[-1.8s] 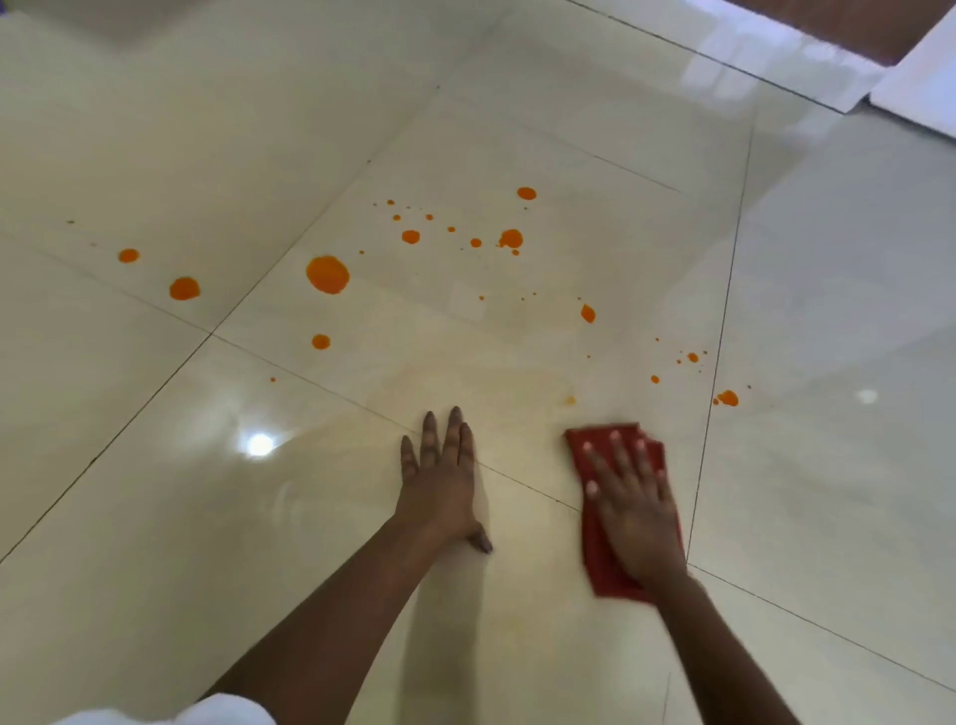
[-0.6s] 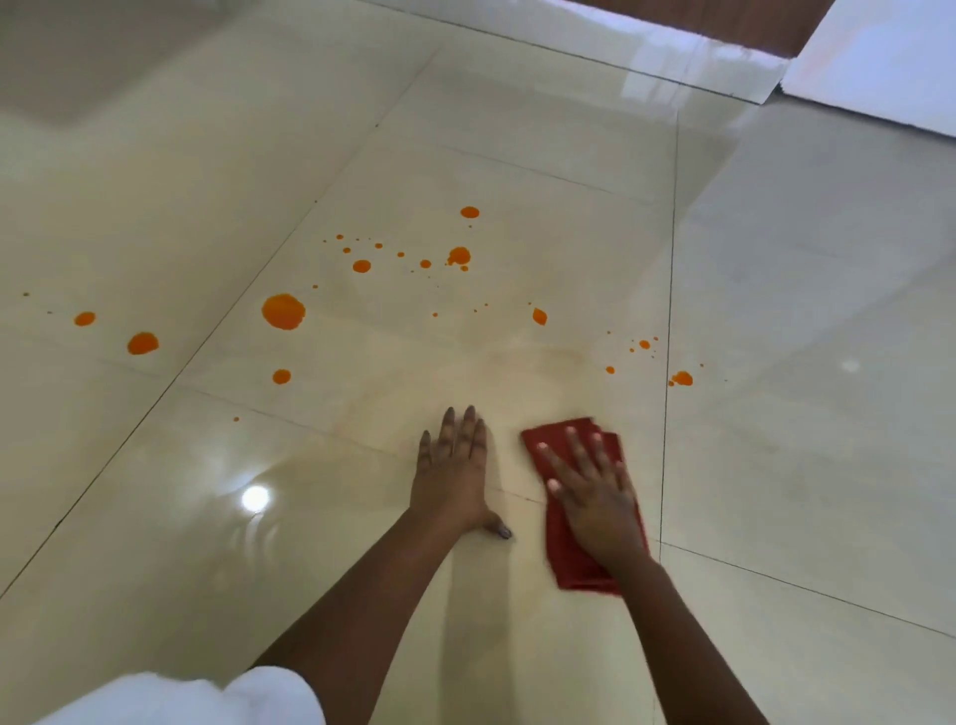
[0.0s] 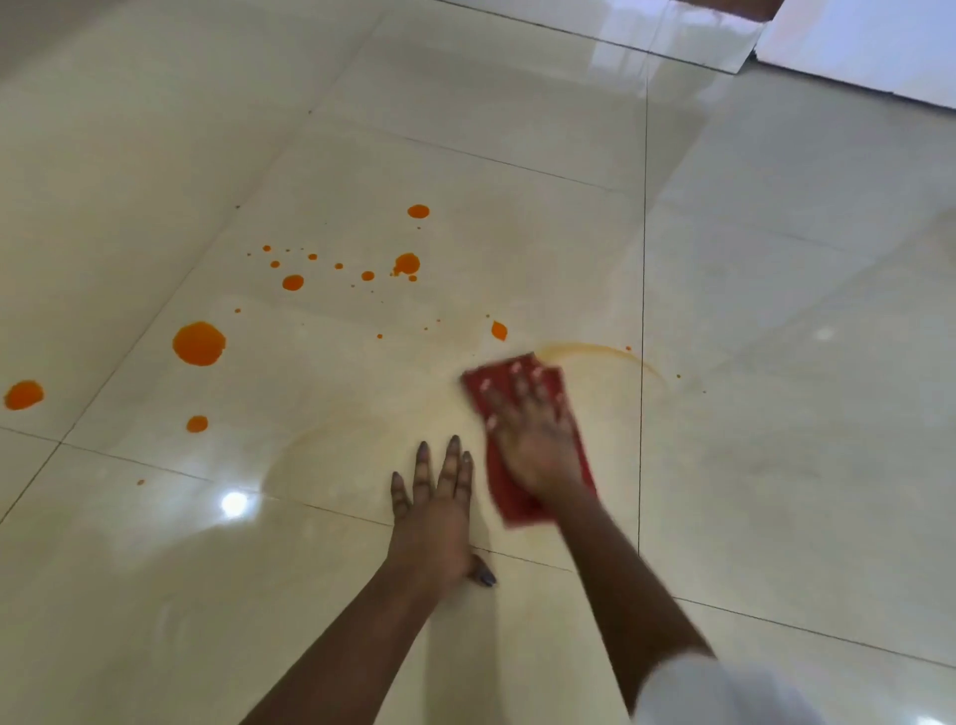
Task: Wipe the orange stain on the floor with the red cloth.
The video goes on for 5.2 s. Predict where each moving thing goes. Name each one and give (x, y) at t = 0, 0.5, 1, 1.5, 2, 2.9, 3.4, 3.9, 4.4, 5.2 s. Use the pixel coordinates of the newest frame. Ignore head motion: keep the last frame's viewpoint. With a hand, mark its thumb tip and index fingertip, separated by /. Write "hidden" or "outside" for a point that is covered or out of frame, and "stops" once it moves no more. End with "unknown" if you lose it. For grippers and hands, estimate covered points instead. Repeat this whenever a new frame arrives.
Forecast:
red cloth: (529, 439) (561, 480) (574, 488) (666, 419) (636, 404) (611, 577) (525, 588) (473, 541) (279, 572) (328, 506)
left hand: (489, 576)/(461, 446) (488, 575)/(460, 444) (499, 577)/(461, 446) (519, 551)/(486, 428) (518, 549)/(486, 426) (506, 556)/(472, 438) (343, 689)/(289, 556) (295, 715)/(234, 578) (217, 698)/(125, 571) (212, 607)/(138, 502)
right hand: (495, 414)/(493, 374) (531, 459)/(518, 413) (538, 457)/(540, 414) (639, 385)/(654, 357) (606, 377)/(612, 343) (583, 555)/(568, 493) (485, 559)/(478, 502) (432, 515)/(430, 464) (221, 567)/(207, 514) (280, 489)/(278, 437)

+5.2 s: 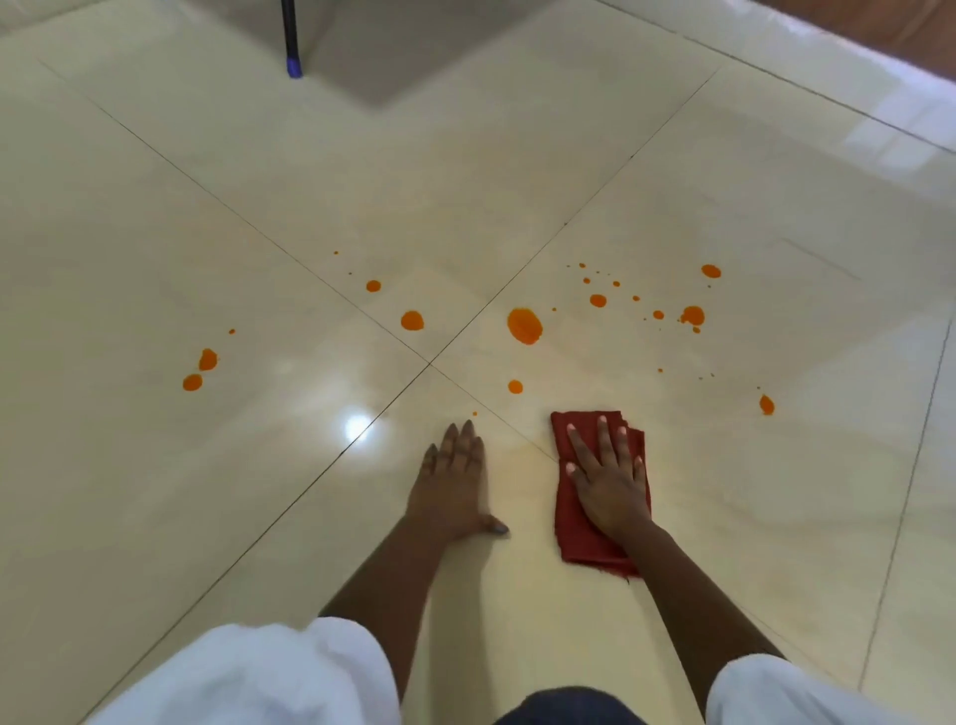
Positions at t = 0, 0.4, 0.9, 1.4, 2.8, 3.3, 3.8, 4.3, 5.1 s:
red cloth: (600, 492) (603, 490) (604, 490) (616, 490) (665, 383) (671, 393) (663, 364) (646, 343) (583, 426)
left hand: (509, 526)/(473, 428) (532, 503)/(523, 416) (565, 482)/(562, 432) (584, 417)/(590, 424) (695, 326)/(689, 325) (615, 329)/(636, 324) (592, 340)/(604, 310) (564, 321)/(583, 314) (458, 472)/(413, 385)
right hand: (569, 462)/(573, 422) (568, 462)/(574, 420) (609, 426)/(609, 404) (592, 422)/(585, 426) (770, 363)/(704, 383) (781, 377)/(708, 370) (724, 359)/(738, 341) (673, 385)/(679, 364) (545, 417)/(543, 388)

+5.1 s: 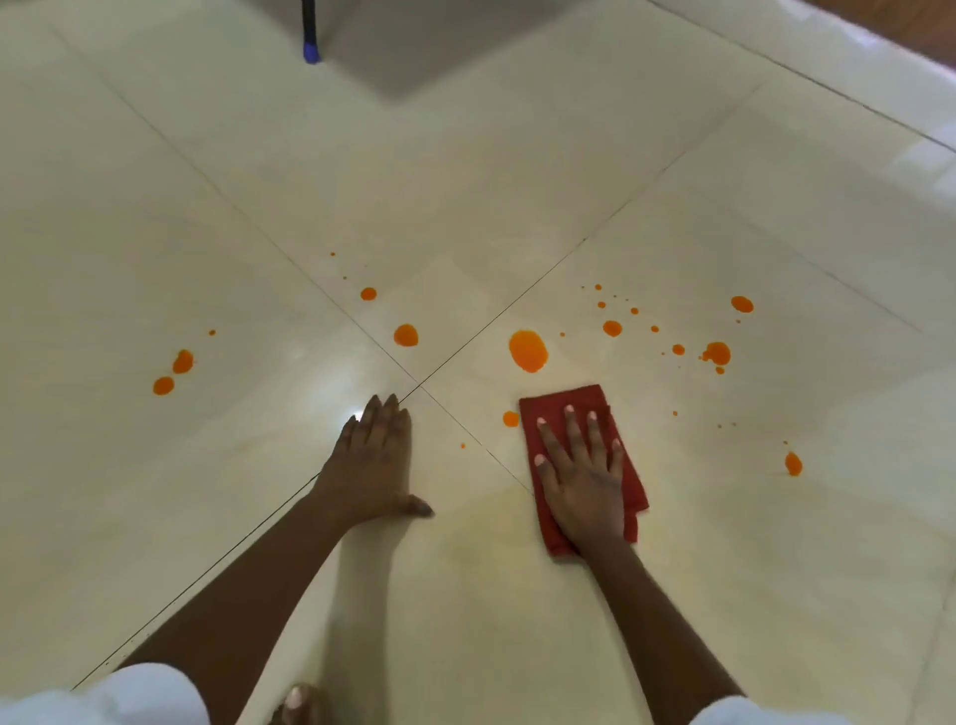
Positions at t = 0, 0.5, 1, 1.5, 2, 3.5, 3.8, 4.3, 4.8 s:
red cloth: (581, 471) (525, 474) (490, 423) (469, 379) (448, 336) (316, 350) (283, 414) (199, 396) (159, 358)
left hand: (438, 510)/(398, 407) (434, 513)/(407, 401) (433, 515)/(404, 397) (430, 510)/(394, 397) (386, 482)/(339, 380) (312, 484)/(267, 395) (230, 501)/(151, 424) (215, 483)/(148, 445) (214, 479)/(146, 451)
right hand: (539, 458)/(541, 422) (484, 459)/(495, 422) (448, 413)/(455, 375) (430, 369)/(433, 333) (410, 330)/(413, 296) (274, 354)/(267, 317) (231, 418)/(237, 385) (144, 412)/(142, 378) (106, 370)/(93, 343)

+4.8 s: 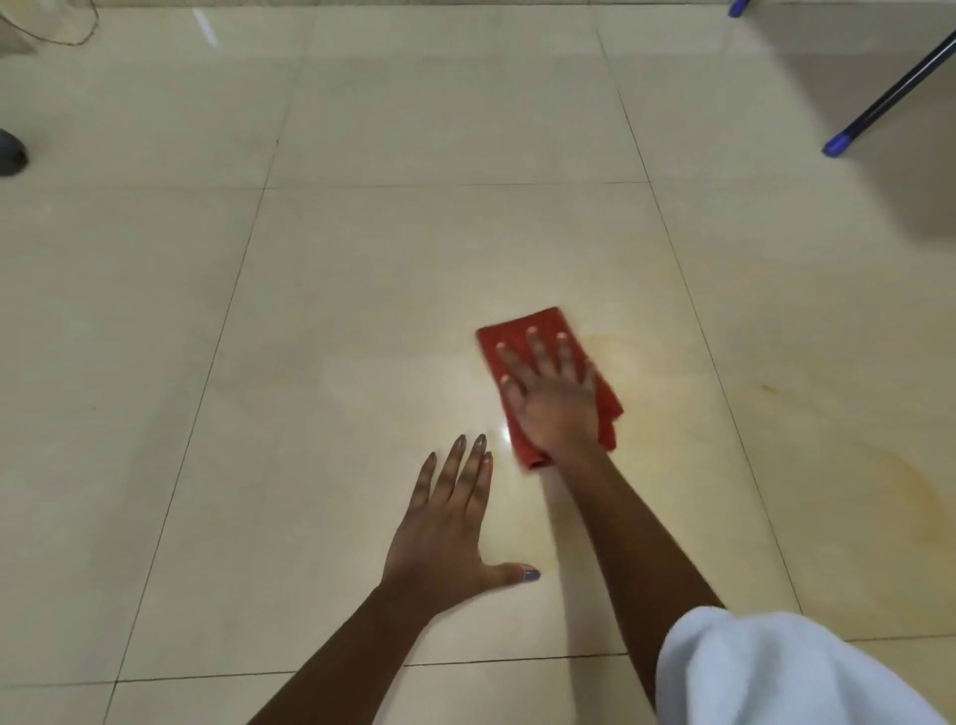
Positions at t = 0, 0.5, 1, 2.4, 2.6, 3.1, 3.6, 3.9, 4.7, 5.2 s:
red cloth: (548, 387) (628, 390) (769, 454) outside outside outside outside outside outside (837, 667)
left hand: (540, 563)/(483, 462) (538, 557)/(484, 456) (706, 548)/(646, 417) outside/(872, 611) outside/(889, 663) outside outside outside outside/(890, 560) (772, 667)/(701, 480)
right hand: (507, 373)/(507, 337) (586, 369)/(597, 335) (723, 423)/(739, 390) outside outside outside outside outside (950, 624)/(949, 571) (797, 644)/(777, 584)

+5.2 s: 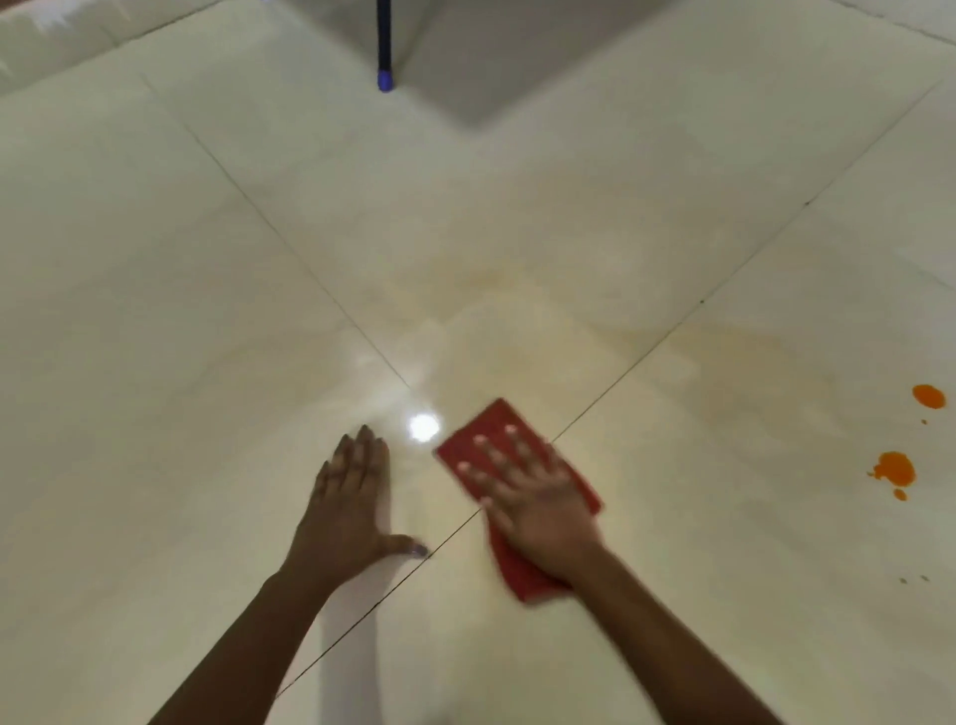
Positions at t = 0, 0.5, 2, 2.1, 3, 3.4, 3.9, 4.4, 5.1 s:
red cloth: (520, 498) (490, 476) (771, 602) (832, 595) outside (943, 638) (932, 589) outside (829, 425)
left hand: (436, 549)/(377, 431) (382, 587)/(320, 478) (679, 582)/(649, 440) (715, 594)/(686, 448) (798, 586)/(799, 456) (798, 585)/(799, 455) (780, 549)/(778, 410) stops
right hand: (486, 504)/(463, 468) (462, 480)/(436, 448) (736, 583)/(721, 525) (799, 564)/(790, 507) outside (904, 609)/(901, 551) (898, 558)/(897, 511) (943, 480)/(950, 443) (803, 405)/(792, 365)

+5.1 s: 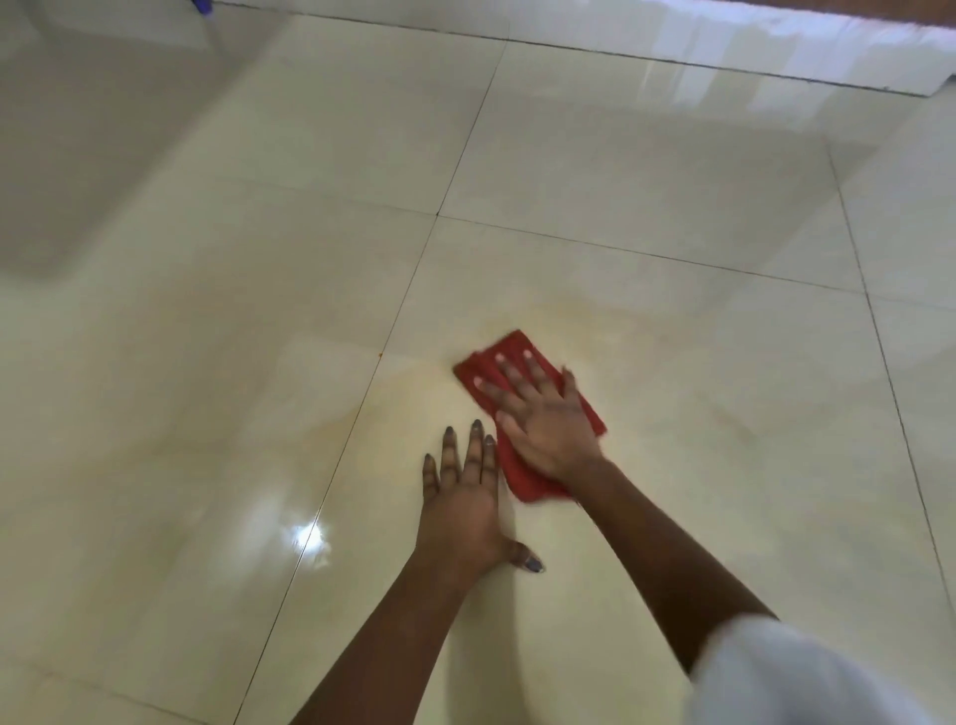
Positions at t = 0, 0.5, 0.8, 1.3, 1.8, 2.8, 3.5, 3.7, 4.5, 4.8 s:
red cloth: (530, 416) (581, 480) (625, 407) (616, 351) (596, 459) (395, 393) (307, 431) (345, 453) (373, 462) (321, 679)
left hand: (543, 558)/(485, 427) (543, 557)/(484, 427) (545, 559)/(485, 428) (543, 559)/(483, 427) (502, 556)/(449, 429) (378, 557)/(318, 448) (289, 598)/(209, 494) (290, 595)/(212, 493) (219, 681)/(137, 558) outside/(106, 645)
right hand: (501, 411)/(480, 375) (554, 478)/(529, 434) (599, 388)/(592, 352) (588, 338)/(582, 305) (566, 451)/(545, 410) (356, 382)/(347, 349) (261, 426)/(245, 392) (301, 452)/(286, 419) (335, 456)/(319, 421) (291, 716)/(237, 691)

